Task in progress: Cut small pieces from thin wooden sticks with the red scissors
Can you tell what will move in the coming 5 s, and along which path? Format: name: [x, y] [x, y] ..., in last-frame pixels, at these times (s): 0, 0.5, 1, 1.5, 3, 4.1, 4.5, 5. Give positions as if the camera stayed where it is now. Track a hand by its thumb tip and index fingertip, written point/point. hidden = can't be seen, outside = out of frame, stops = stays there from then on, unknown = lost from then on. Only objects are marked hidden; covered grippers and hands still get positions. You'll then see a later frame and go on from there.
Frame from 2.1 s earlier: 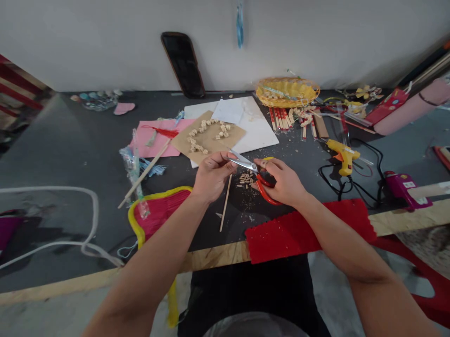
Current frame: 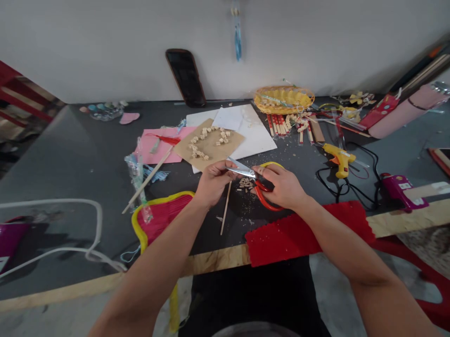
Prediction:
scissors with red and yellow handles: [255, 176] [256, 178] [256, 176] [263, 168] stops
left hand: [241, 173]/[236, 170] [242, 172]/[236, 170] [241, 174]/[239, 171] [243, 173]/[242, 171] [232, 180]/[250, 177] [241, 173]/[242, 177] [246, 187]/[250, 193] [243, 170]/[242, 172]
right hand: [253, 189]/[252, 169] [253, 191]/[252, 168] [253, 190]/[252, 169] [257, 181]/[261, 161] stops

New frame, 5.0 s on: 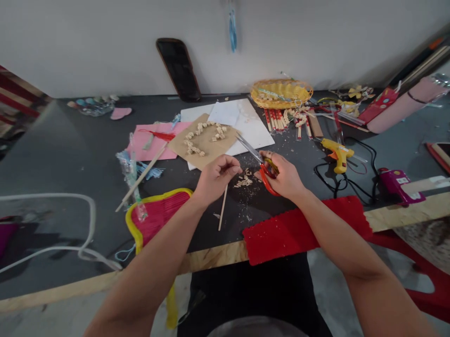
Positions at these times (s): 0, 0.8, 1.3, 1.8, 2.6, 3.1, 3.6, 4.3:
scissors with red and yellow handles: [261, 161] [253, 172] [253, 173] [253, 172] [253, 173] [253, 174] [271, 154] [267, 157]
left hand: [239, 167]/[239, 168] [238, 167]/[233, 164] [238, 168]/[234, 164] [238, 166]/[235, 163] [241, 170]/[236, 167] [241, 168]/[237, 170] [242, 174]/[245, 175] [230, 179]/[247, 181]
right hand: [256, 175]/[259, 154] [250, 185]/[250, 164] [249, 190]/[248, 168] [249, 187]/[250, 166] [248, 190]/[249, 165] [250, 186]/[248, 167] [264, 164]/[269, 145] [260, 168]/[264, 149]

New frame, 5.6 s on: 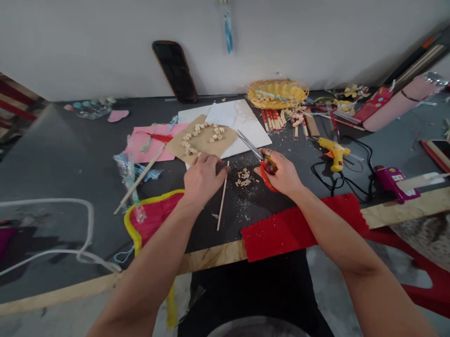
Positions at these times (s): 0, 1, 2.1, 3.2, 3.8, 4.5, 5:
scissors with red and yellow handles: [261, 157] [259, 159] [280, 149] [270, 161] [259, 168] [269, 158] [264, 163]
thin wooden stick: [223, 197] [216, 184] [227, 156] [232, 201] [240, 211] [197, 163] [201, 179]
left hand: [225, 167]/[221, 166] [222, 167]/[224, 170] [201, 144]/[209, 149] [223, 155]/[228, 161] [253, 194]/[255, 178] [206, 146]/[210, 140] [155, 152]/[156, 155]
right hand: [256, 170]/[259, 151] [255, 172]/[258, 153] [267, 156]/[271, 145] [265, 177]/[256, 158] [254, 185]/[248, 167] [260, 172]/[261, 152] [258, 174]/[258, 156]

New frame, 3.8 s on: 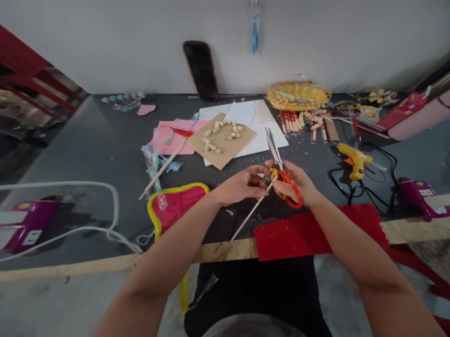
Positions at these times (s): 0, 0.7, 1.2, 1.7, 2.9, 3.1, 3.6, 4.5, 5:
scissors with red and yellow handles: [281, 168] [288, 159] [282, 163] [280, 160] [280, 159] [280, 160] [286, 159] stops
thin wooden stick: [254, 209] [217, 159] [217, 174] [217, 174] [217, 174] [218, 174] [236, 173] [238, 194] [241, 198]
thin wooden stick: [164, 168] [164, 168] [161, 162] [188, 168] [165, 174] [175, 172] stops
left hand: [269, 194]/[271, 178] [228, 143]/[232, 137] [177, 145]/[179, 147] [205, 130]/[210, 127] [198, 154]/[203, 152] [226, 162]/[228, 162] [249, 156]/[252, 155] [263, 170]/[264, 165] [269, 175]/[267, 176]
right hand: [272, 185]/[267, 166] [277, 172]/[280, 153] [274, 174]/[275, 157] [273, 174]/[275, 157] [275, 173]/[276, 156] [274, 173]/[275, 157] [287, 167]/[290, 146] [273, 180]/[272, 182] [270, 172]/[270, 172]

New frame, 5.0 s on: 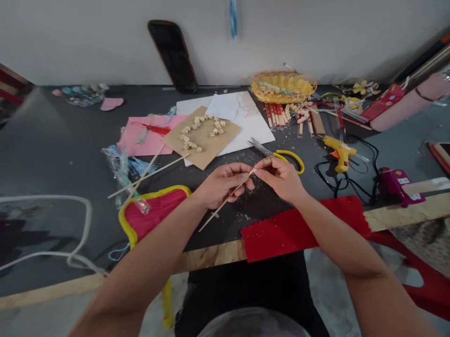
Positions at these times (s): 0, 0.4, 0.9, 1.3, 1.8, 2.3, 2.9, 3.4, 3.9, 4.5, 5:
thin wooden stick: [226, 200] [219, 195] [218, 191] [218, 192] [218, 192] [223, 199] [223, 199] [225, 200] [164, 162] [148, 158] [126, 162]
pink hand fan with yellow rim and handle: [155, 223] [155, 223] [155, 223] [155, 223] [155, 223] [155, 223] [155, 223] [155, 223] [155, 223] [168, 226] [174, 261]
left hand: [254, 174]/[252, 175] [245, 164]/[243, 165] [238, 160]/[238, 160] [239, 160]/[239, 160] [242, 162]/[242, 163] [255, 177]/[250, 180] [255, 180]/[248, 182] [258, 180]/[252, 185] [179, 109]/[182, 122] [155, 93]/[154, 108] [127, 89]/[129, 106]
right hand: [256, 171]/[255, 170] [258, 170]/[257, 172] [258, 178]/[254, 181] [253, 179]/[252, 181] [247, 182]/[246, 183] [257, 174]/[254, 178] [253, 178]/[253, 178] [255, 178]/[251, 178] [247, 191]/[239, 193] [167, 295]/[173, 291] outside

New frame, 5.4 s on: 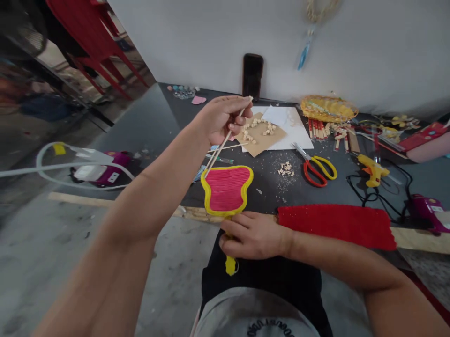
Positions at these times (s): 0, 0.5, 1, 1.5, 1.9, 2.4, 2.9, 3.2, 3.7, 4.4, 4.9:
scissors with red and yellow handles: [309, 161] [309, 161] [309, 161] [307, 160] [308, 161] [316, 142] [303, 155] [297, 160] [300, 159] stops
thin wooden stick: [229, 135] [257, 145] [256, 158] [257, 157] [261, 169] [266, 169] [273, 181] [272, 183] stops
pink hand fan with yellow rim and handle: [226, 192] [221, 200] [219, 194] stops
left hand: [251, 99]/[249, 107] [271, 113]/[272, 118] [264, 131]/[267, 133] [262, 131]/[267, 131] [270, 142]/[275, 144] [281, 146]/[278, 150] [297, 165]/[288, 170] [301, 169]/[290, 174] [299, 171]/[292, 175] stops
right hand: [226, 241]/[227, 243] [223, 259]/[218, 256] [314, 153]/[309, 152] [309, 165]/[310, 157] [308, 168]/[310, 157] [316, 156]/[321, 143] [299, 170]/[302, 149] [294, 173]/[294, 156] [296, 172]/[295, 157] stops

